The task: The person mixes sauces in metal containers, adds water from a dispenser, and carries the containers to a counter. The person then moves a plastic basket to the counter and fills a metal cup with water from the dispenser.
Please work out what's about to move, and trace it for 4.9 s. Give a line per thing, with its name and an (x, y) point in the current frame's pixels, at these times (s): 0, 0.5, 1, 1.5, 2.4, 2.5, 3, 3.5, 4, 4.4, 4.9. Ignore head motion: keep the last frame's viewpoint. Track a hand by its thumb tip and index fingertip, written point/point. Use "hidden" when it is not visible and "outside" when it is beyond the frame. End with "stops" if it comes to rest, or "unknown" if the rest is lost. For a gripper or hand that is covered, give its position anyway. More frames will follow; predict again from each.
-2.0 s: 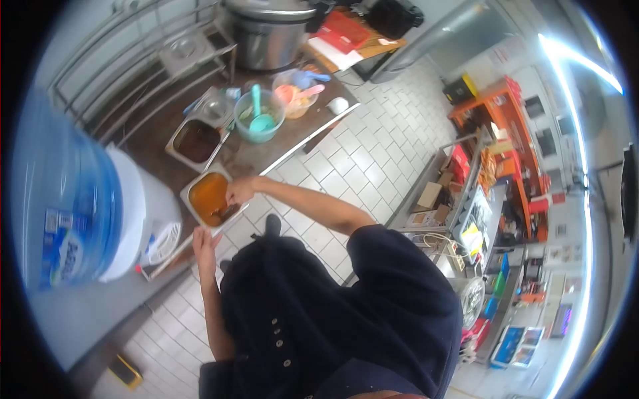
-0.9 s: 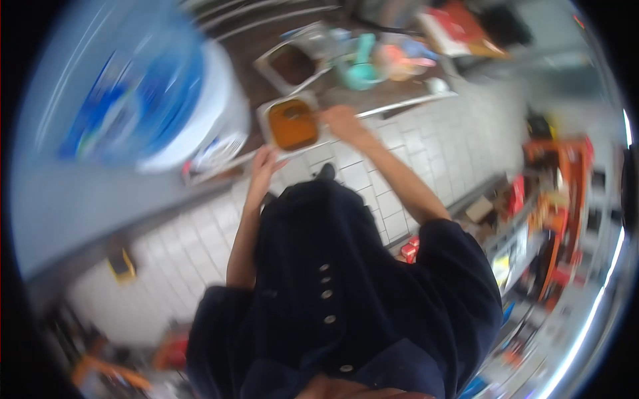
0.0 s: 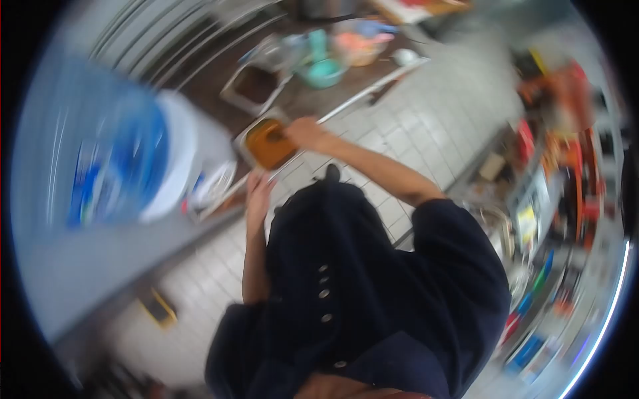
metal pan of orange sauce: (270, 144) (248, 185) (212, 210) (210, 209) (223, 205) (230, 202) (269, 167) (270, 137) stops
small metal ladle coated in orange sauce: (280, 135) (247, 190) (217, 222) (209, 218) (217, 202) (222, 198) (249, 169) (271, 155) (268, 131) (275, 154) (265, 139)
left hand: (265, 176)/(261, 169) (249, 215)/(248, 215) (216, 237)/(216, 236) (208, 234)/(209, 233) (220, 234)/(220, 234) (226, 233)/(225, 232) (257, 196)/(256, 196) (260, 167)/(261, 168) stops
right hand: (293, 137)/(294, 138) (250, 174)/(246, 164) (202, 229)/(180, 217) (206, 229)/(176, 217) (222, 171)/(221, 152) (223, 171)/(222, 154) (230, 152)/(233, 136) (279, 145)/(278, 142) (278, 131)/(281, 132) (290, 142)/(290, 143) (279, 134)/(276, 134)

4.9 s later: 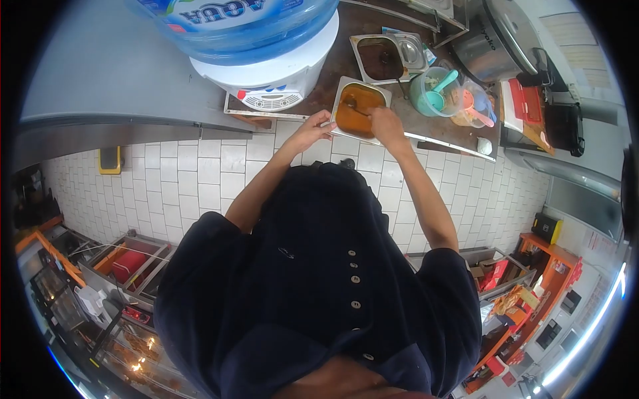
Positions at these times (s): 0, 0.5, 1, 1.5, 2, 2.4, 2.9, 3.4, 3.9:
small metal ladle coated in orange sauce: (357, 109) (372, 115) (360, 125) (355, 116) (364, 108) (367, 124) (354, 119) (354, 127) (371, 111)
left hand: (336, 124)/(334, 124) (337, 124)/(336, 124) (325, 131)/(326, 129) (302, 110)/(319, 113) (302, 120)/(318, 118) (302, 128)/(317, 123) (301, 131)/(314, 127) (303, 132)/(315, 128) (299, 133)/(310, 130)
right hand: (372, 117)/(369, 113) (386, 120)/(384, 120) (377, 132)/(373, 129) (368, 126)/(365, 124) (377, 118)/(372, 117) (382, 129)/(381, 129) (370, 125)/(365, 124) (374, 130)/(369, 130) (383, 123)/(380, 122)

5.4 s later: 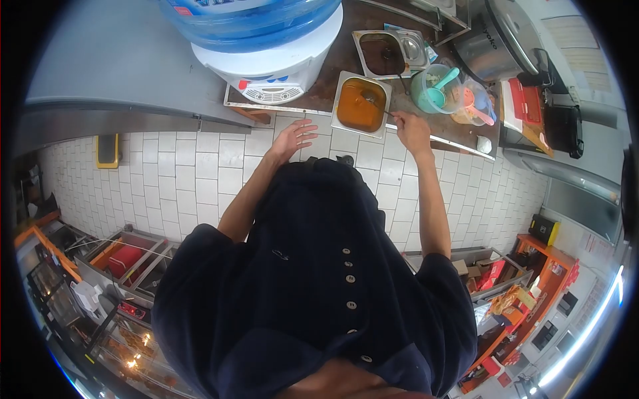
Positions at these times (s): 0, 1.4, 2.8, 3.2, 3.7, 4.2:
small metal ladle coated in orange sauce: (380, 107) (372, 121) (355, 122) (367, 108) (388, 98) (388, 98)
left hand: (300, 123)/(312, 121) (316, 118)/(326, 112) (308, 105)/(328, 110) (332, 122)/(333, 119) (341, 122)/(342, 121) (342, 122)/(341, 120)
right hand: (398, 118)/(395, 113) (384, 118)/(383, 117) (374, 128)/(370, 125) (389, 113)/(385, 110) (416, 102)/(412, 95) (397, 74)/(396, 73)

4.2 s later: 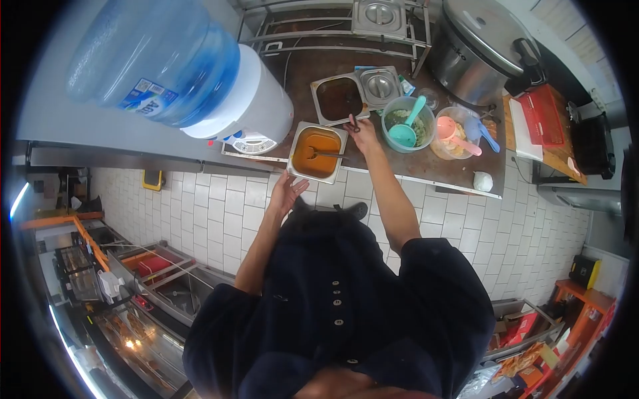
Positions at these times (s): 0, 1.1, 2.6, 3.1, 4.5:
metal pan of dark brown sauce: (338, 99) (328, 89) (238, 157) stops
small dark ladle with ring-ended handle: (351, 114) (348, 105) (233, 174) stops
left hand: (287, 169)/(296, 167) (304, 146)/(313, 149) (201, 168)/(205, 161) (204, 165)/(208, 160) (209, 164)/(214, 159)
right hand: (352, 116)/(354, 116) (348, 109)/(344, 113) (239, 178)/(240, 177) (236, 180)/(238, 177) (234, 184)/(237, 177)

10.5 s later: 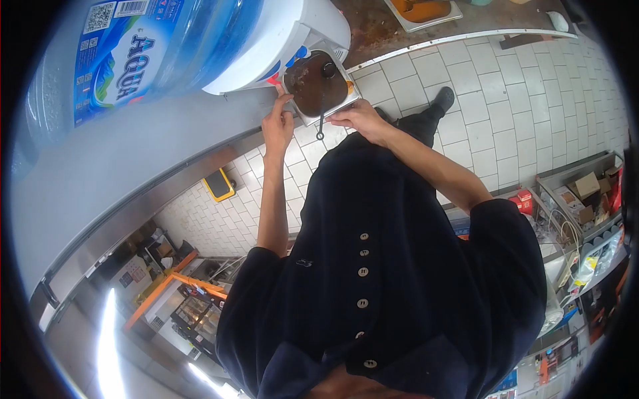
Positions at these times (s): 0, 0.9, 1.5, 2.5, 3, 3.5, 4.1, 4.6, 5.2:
metal pan of orange sauce: (422, 9) (422, 9) (422, 9) (422, 9) (422, 9) (422, 9) outside outside outside
metal pan of dark brown sauce: (316, 85) (317, 85) (314, 87) (345, 89) (378, 64) (381, 51) (378, 51) (379, 41) (380, 36)
small metal ladle coated in orange sauce: (423, 3) (423, 3) (423, 3) (423, 3) (423, 3) (423, 3) outside outside outside
small dark ladle with ring-ended handle: (323, 104) (322, 103) (322, 104) (353, 102) (378, 62) (386, 56) (384, 60) (388, 52) (390, 26)
left hand: (286, 113)/(289, 98) (288, 112)/(291, 97) (283, 95)/(284, 93) (318, 106)/(321, 106) (346, 80)/(346, 85) (351, 71)/(348, 67) (351, 68)/(351, 69) (355, 60)/(356, 61) (359, 53)/(361, 55)
right hand: (334, 116)/(331, 105) (333, 114)/(331, 108) (336, 110)/(334, 110) (375, 111)/(371, 105) (410, 85)/(405, 83) (413, 69)/(406, 66) (441, 7)/(430, 10) (404, 50)/(423, 42) (410, 25)/(411, 25)

